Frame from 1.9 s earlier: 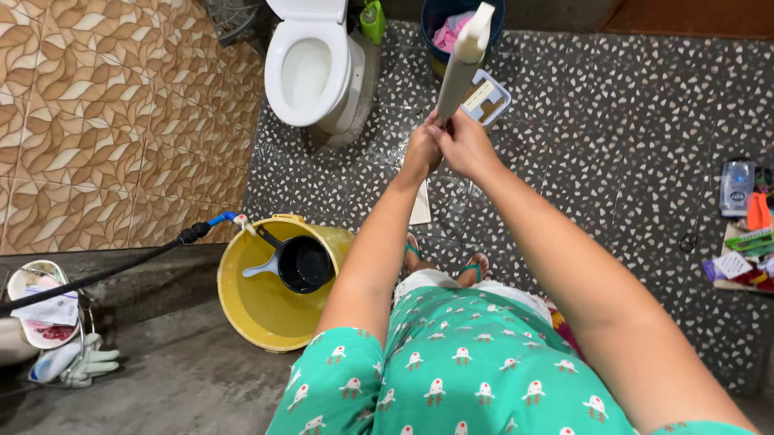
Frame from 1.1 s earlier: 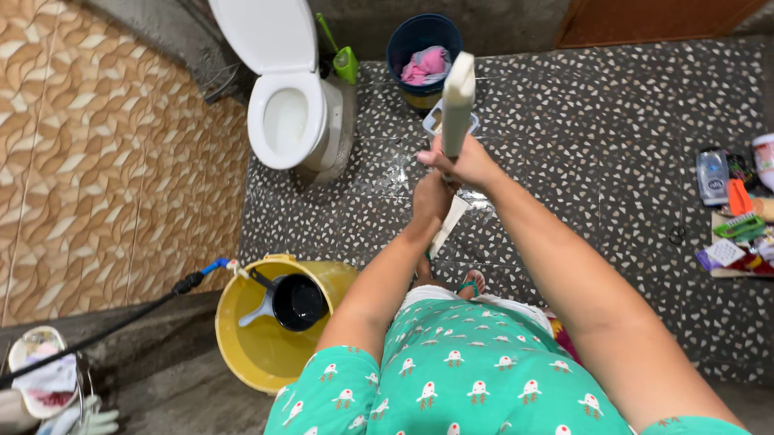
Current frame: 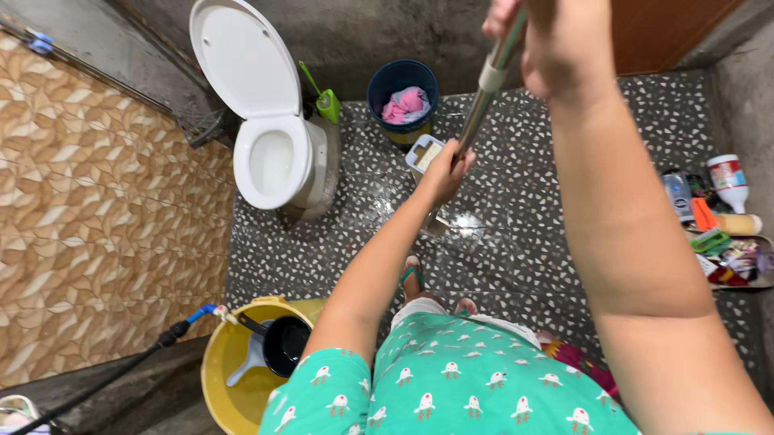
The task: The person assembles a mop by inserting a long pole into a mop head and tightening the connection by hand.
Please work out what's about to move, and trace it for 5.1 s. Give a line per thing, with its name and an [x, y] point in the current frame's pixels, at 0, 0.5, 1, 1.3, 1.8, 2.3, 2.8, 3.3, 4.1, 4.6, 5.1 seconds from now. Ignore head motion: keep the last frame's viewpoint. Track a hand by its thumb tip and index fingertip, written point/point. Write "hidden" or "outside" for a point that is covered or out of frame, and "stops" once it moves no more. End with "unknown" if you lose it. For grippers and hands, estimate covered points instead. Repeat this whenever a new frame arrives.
flat mop with long metal pole: [474, 121] [480, 14] outside outside [455, 15] outside outside outside outside [732, 217] [752, 330]
left hand: [473, 158]/[468, 153] [483, 60]/[481, 38] [505, 8]/outside [483, 22]/outside [420, 72]/[414, 40] [411, 70]/[414, 48] [410, 77]/[411, 60] [471, 78]/[476, 67] [670, 151]/[692, 123] [683, 233]/[704, 220] [700, 344]/[726, 333]
right hand: outside/[506, 15] outside outside outside [440, 51]/[444, 38] outside [428, 20]/[435, 13] outside outside [754, 184]/[748, 198] outside

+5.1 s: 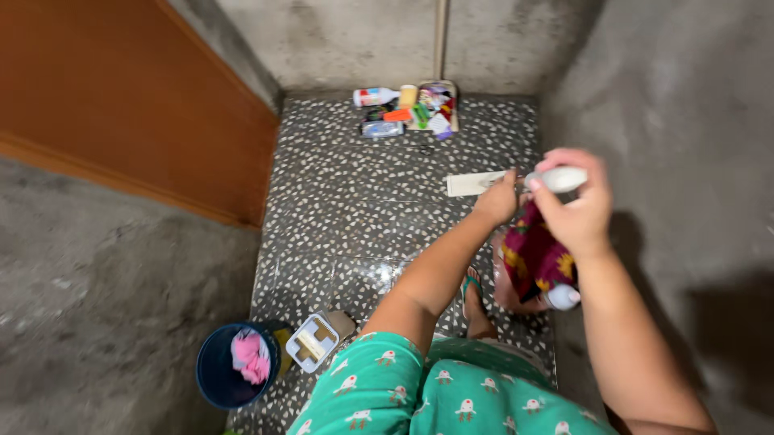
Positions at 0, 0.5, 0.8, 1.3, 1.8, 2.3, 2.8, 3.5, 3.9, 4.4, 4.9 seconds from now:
flat mop with long metal pole: [527, 182] [498, 242] [475, 248] [552, 209] [549, 191] [546, 217] [549, 293] [618, 162] [577, 134] [555, 210] [530, 302]
left hand: [530, 194]/[519, 175] [495, 254]/[495, 215] [472, 260]/[479, 248] [487, 256]/[470, 220] [493, 270]/[472, 235] [498, 288]/[482, 254] [519, 302]/[513, 266] [591, 187]/[569, 143] [534, 204]/[514, 171] [505, 252]/[489, 222] [490, 305]/[479, 271]
right hand: [535, 184]/[559, 167] [492, 253]/[504, 249] [433, 279]/[445, 272] [541, 225]/[553, 226] [549, 231]/[555, 224] [540, 252]/[547, 246] [563, 275]/[568, 282] [625, 136]/[633, 148] [582, 142]/[587, 145] [567, 217]/[570, 223] [551, 268]/[561, 278]

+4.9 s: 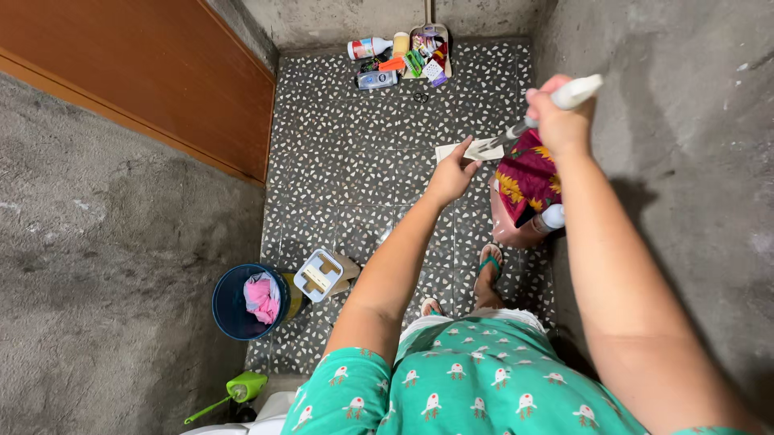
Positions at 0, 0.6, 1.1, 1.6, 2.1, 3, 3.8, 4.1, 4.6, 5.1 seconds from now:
flat mop with long metal pole: [513, 133] [555, 72] outside [535, 45] [489, 141] [449, 262] [415, 299] [406, 311] [400, 295] [389, 311]
left hand: [479, 163]/[468, 135] [565, 81]/[557, 54] [562, 31]/outside [488, 118]/[467, 90] [467, 181]/[454, 152] [460, 266]/[452, 260] [426, 306]/[411, 284] [417, 303]/[397, 290] [415, 296]/[393, 286] [393, 309]/[383, 300]
right hand: [531, 92]/[540, 99] [573, 20]/[582, 28] outside [540, 41]/[547, 49] [489, 117]/[499, 128] [430, 235]/[440, 231] [404, 298]/[405, 294] [393, 308]/[392, 309] [372, 315]/[391, 319] [376, 338]/[382, 328]

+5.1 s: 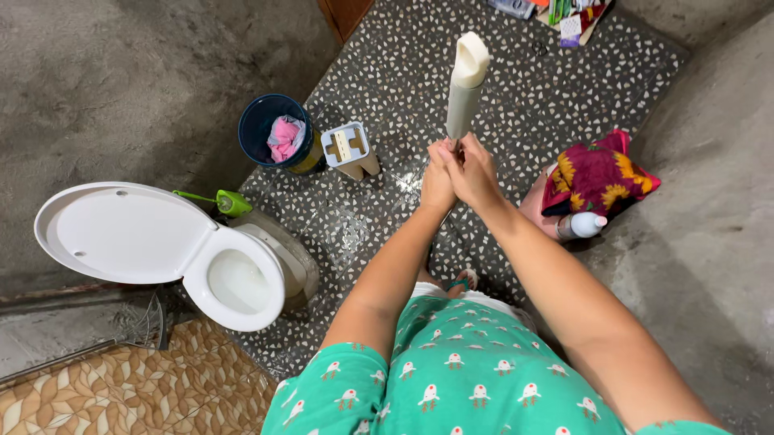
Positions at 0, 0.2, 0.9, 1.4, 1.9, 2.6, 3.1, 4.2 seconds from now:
flat mop with long metal pole: [456, 143] [472, 136] [417, 97] [296, 66] outside outside outside outside
left hand: [455, 149]/[446, 141] [472, 164]/[452, 142] [425, 152]/[422, 129] [329, 67]/[319, 56] outside [271, 7]/outside [298, 74]/[268, 56] [241, 23]/[193, 2]
right hand: [438, 149]/[447, 146] [459, 135]/[465, 136] [397, 29]/[389, 8] [232, 16]/outside outside outside [271, 42]/[268, 30] outside

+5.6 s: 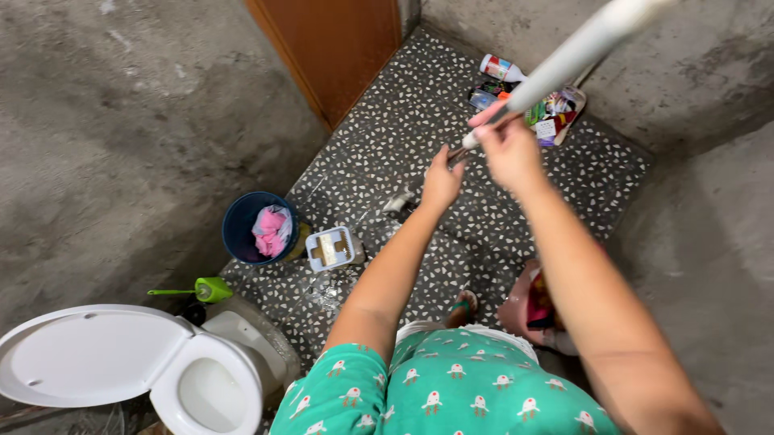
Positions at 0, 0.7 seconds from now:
flat mop with long metal pole: [472, 140] [625, 169]
left hand: [462, 165]/[444, 144] [597, 195]/[600, 169]
right hand: [482, 128]/[483, 119] [693, 104]/[737, 79]

